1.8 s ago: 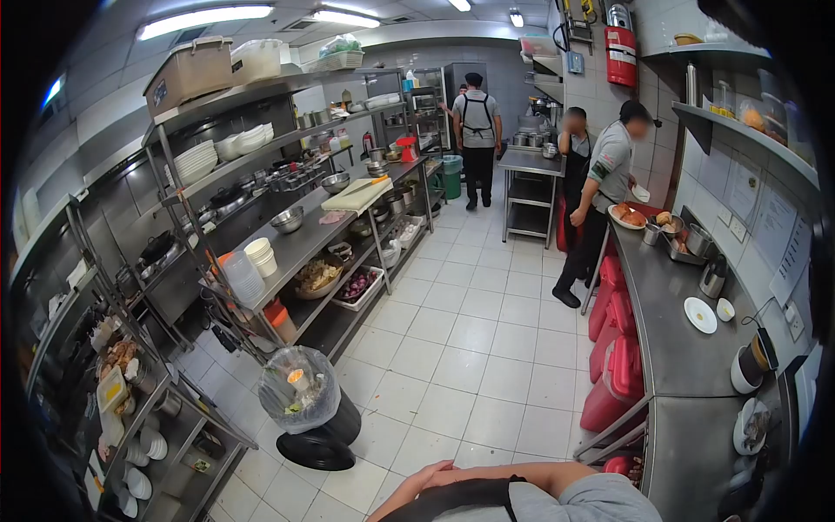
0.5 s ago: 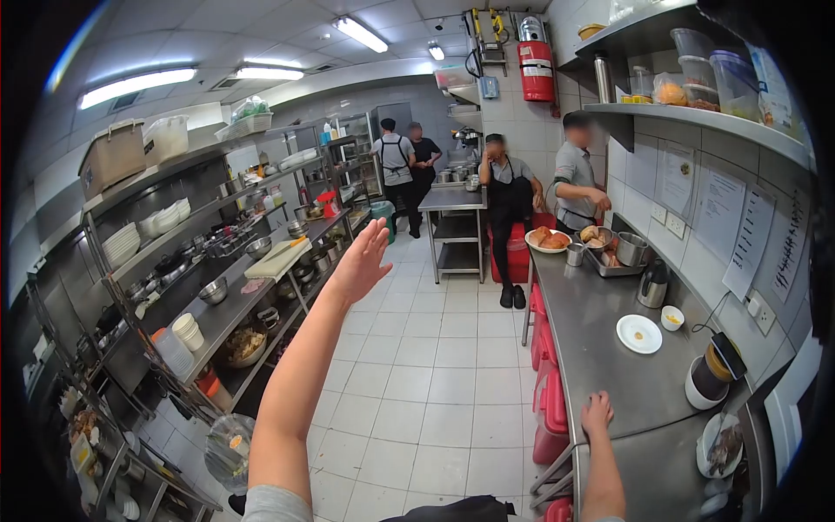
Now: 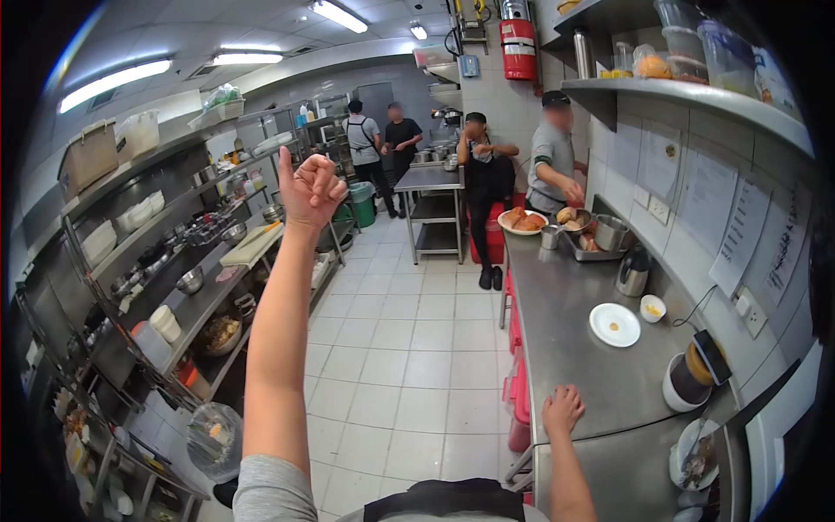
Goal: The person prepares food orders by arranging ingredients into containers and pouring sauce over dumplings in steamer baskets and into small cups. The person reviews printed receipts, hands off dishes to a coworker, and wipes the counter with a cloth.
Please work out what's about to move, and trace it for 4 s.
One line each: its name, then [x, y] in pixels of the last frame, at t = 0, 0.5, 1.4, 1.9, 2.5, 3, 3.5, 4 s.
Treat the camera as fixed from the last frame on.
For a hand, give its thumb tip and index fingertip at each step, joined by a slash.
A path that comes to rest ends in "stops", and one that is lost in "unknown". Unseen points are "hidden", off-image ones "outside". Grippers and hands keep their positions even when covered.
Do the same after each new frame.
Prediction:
left hand: [284, 151]/[324, 162] [257, 197]/[306, 181] [259, 224]/[287, 241] [276, 252]/[279, 257] [329, 254]/[325, 237] [345, 226]/[326, 207] [331, 207]/[327, 200] [342, 266]/[353, 264]
right hand: [549, 400]/[559, 391] [549, 400]/[560, 390] [546, 408]/[556, 398] [567, 507]/[589, 508] outside [566, 520]/outside [505, 515]/[526, 519] outside

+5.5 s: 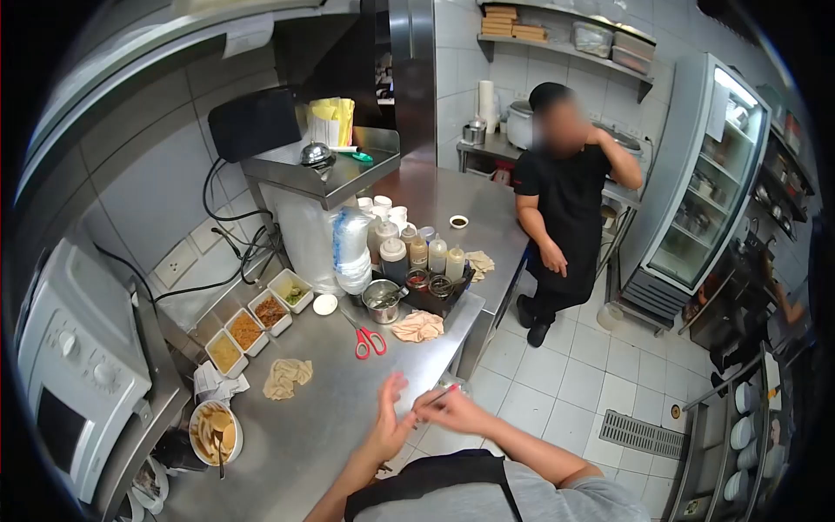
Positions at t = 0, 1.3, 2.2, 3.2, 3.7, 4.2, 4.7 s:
red pen: [441, 395] [488, 200] [528, 203] [607, 274] [597, 259] [569, 256] [573, 257]
left hand: [410, 409]/[396, 378] [368, 352]/[361, 347] [378, 359]/[365, 348] [386, 365]/[377, 350] stops
right hand: [423, 411]/[417, 409] [487, 198]/[481, 198] [540, 210]/[548, 219] [596, 266]/[623, 263] [582, 251]/[612, 245] [575, 254]/[600, 253] [577, 250]/[601, 257]

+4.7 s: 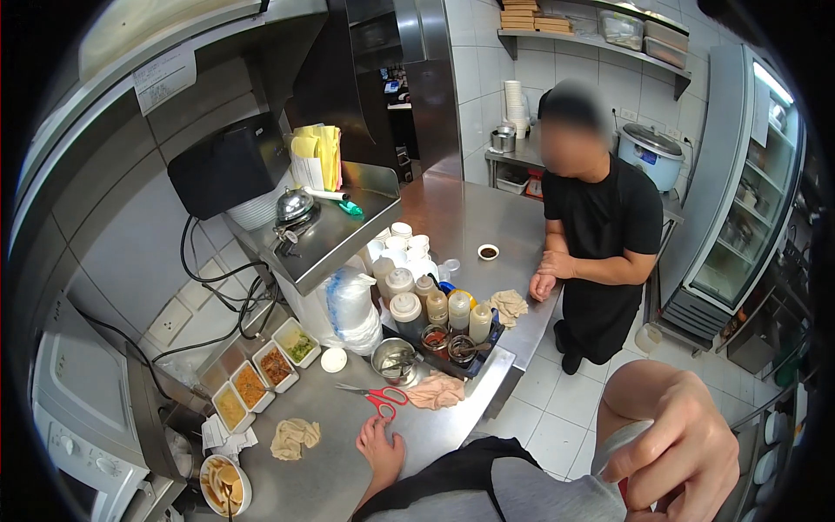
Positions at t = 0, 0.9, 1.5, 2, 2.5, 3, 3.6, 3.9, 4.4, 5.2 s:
red pen: [625, 491] [471, 220] hidden hidden hidden hidden hidden hidden hidden hidden
crumpled beige cloth: [295, 438] [295, 438] [295, 438] [295, 438] [295, 438] [295, 438] [295, 438] [295, 438] [295, 438] [324, 447]
bunch of keys: [286, 238] [286, 238] [286, 238] [286, 238] [268, 230] [268, 228] [268, 228] [268, 228] hidden hidden
left hand: [397, 437]/[387, 421] [394, 432]/[387, 419] [392, 430]/[385, 419] [392, 432]/[385, 421] [392, 434]/[385, 423] [391, 433]/[384, 422] [389, 433]/[383, 422] [388, 433]/[382, 422] [388, 437]/[381, 424] [326, 459]/[309, 444]
right hand: [635, 491]/[664, 489] [468, 232]/[468, 228] [443, 284]/[447, 283] [429, 207]/[431, 208] [280, 241]/[273, 237] [299, 160]/[292, 158] [301, 165]/[301, 163] [311, 187]/[313, 178] [329, 212]/[324, 200] [342, 280]/[336, 281]

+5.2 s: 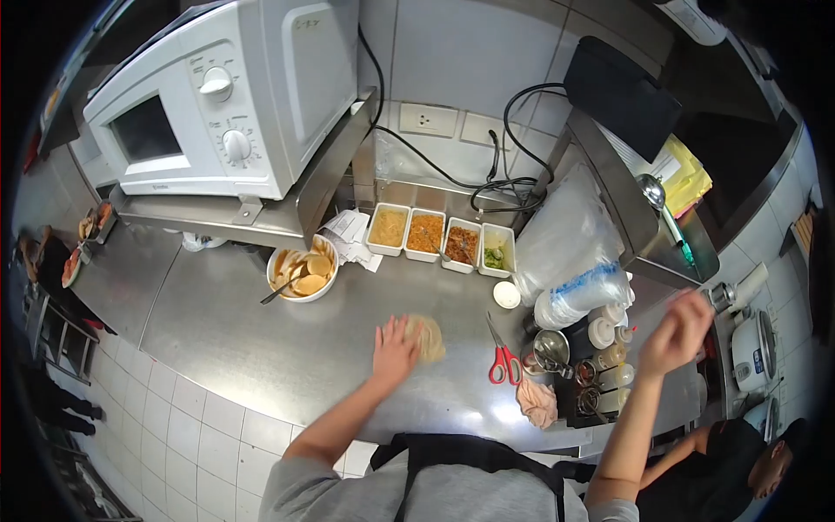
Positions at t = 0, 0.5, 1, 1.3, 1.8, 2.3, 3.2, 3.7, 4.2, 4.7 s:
crumpled beige cloth: [423, 339] [446, 410] stops
white tub of orange fried garlic: [424, 234] [424, 234] [426, 232] [425, 251] [420, 281] [424, 291] [426, 294] [429, 294] [427, 267] [430, 235]
small metal spoon: hidden hidden [448, 247] [442, 266] [440, 295] [442, 290] [430, 290] [444, 307] [434, 287] [423, 253]
left hand: [418, 351]/[422, 328] [439, 335]/[437, 314] [421, 245]/[428, 242] [420, 270]/[427, 263] [419, 305]/[427, 299] [394, 279]/[379, 269] [400, 257]/[412, 258] [397, 273]/[394, 260] [424, 295]/[407, 279] [406, 254]/[407, 255]
right hand: [668, 304]/[668, 301] [447, 277]/[450, 266] [443, 257]/[447, 246] [447, 283]/[447, 262] [450, 314]/[447, 289] [461, 321]/[454, 297] [453, 312]/[444, 289] [458, 332]/[451, 310] [440, 298]/[438, 283] [426, 269]/[425, 253]

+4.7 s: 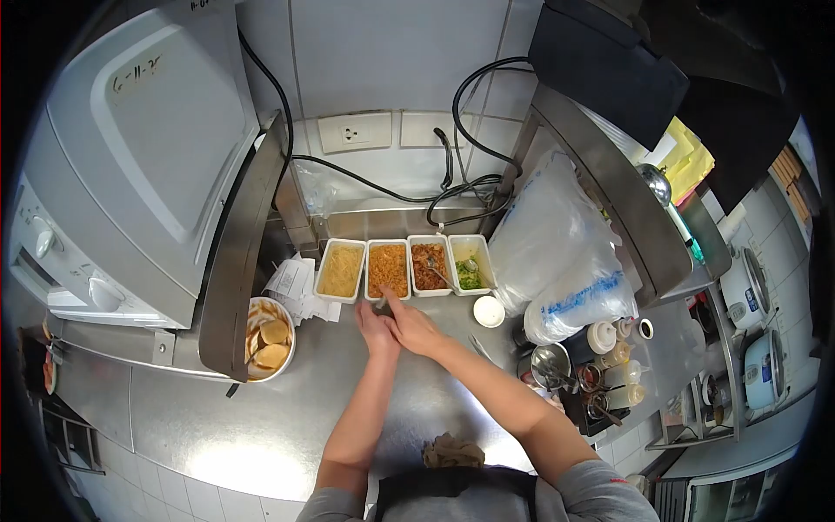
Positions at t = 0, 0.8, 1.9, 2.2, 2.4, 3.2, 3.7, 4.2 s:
printed receipt: hidden hidden [663, 24] [658, 20] [653, 25] [743, 79] [778, 233] [667, 138]
left hand: [366, 298]/[367, 295] [406, 295]/[413, 295] [678, 12]/outside [672, 26]/outside [665, 32]/outside [730, 77]/[710, 73] [708, 40]/[718, 188] unknown
right hand: [393, 315]/[387, 296] [444, 303]/[432, 289] [650, 449]/[644, 435] [644, 439]/[640, 428] [638, 442]/[634, 434] [758, 339]/[767, 294] unknown

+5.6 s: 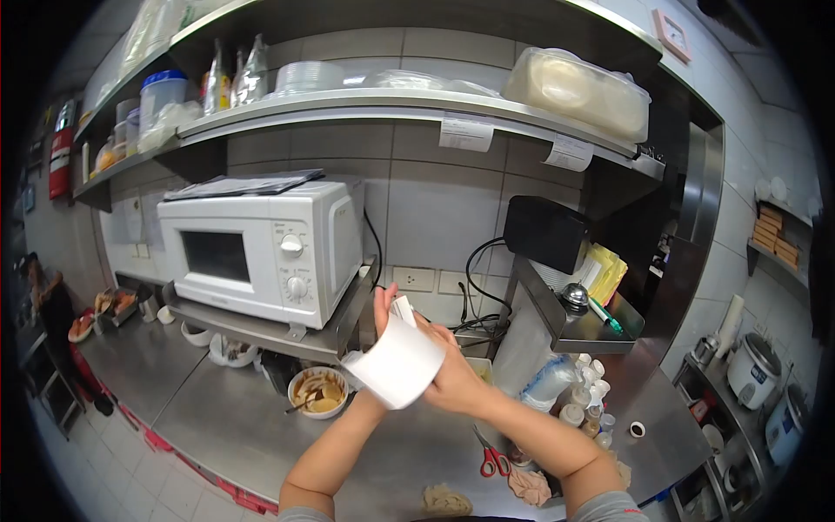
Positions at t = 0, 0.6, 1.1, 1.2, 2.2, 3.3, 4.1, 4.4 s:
printed receipt: [395, 361] [349, 478] hidden hidden hidden hidden hidden hidden
printed receipt: [403, 311] outside outside outside hidden hidden hidden hidden
left hand: [432, 347]/[378, 289] [383, 495]/[372, 474] unknown
right hand: [404, 377]/[400, 328] [462, 517]/[443, 517] outside unknown

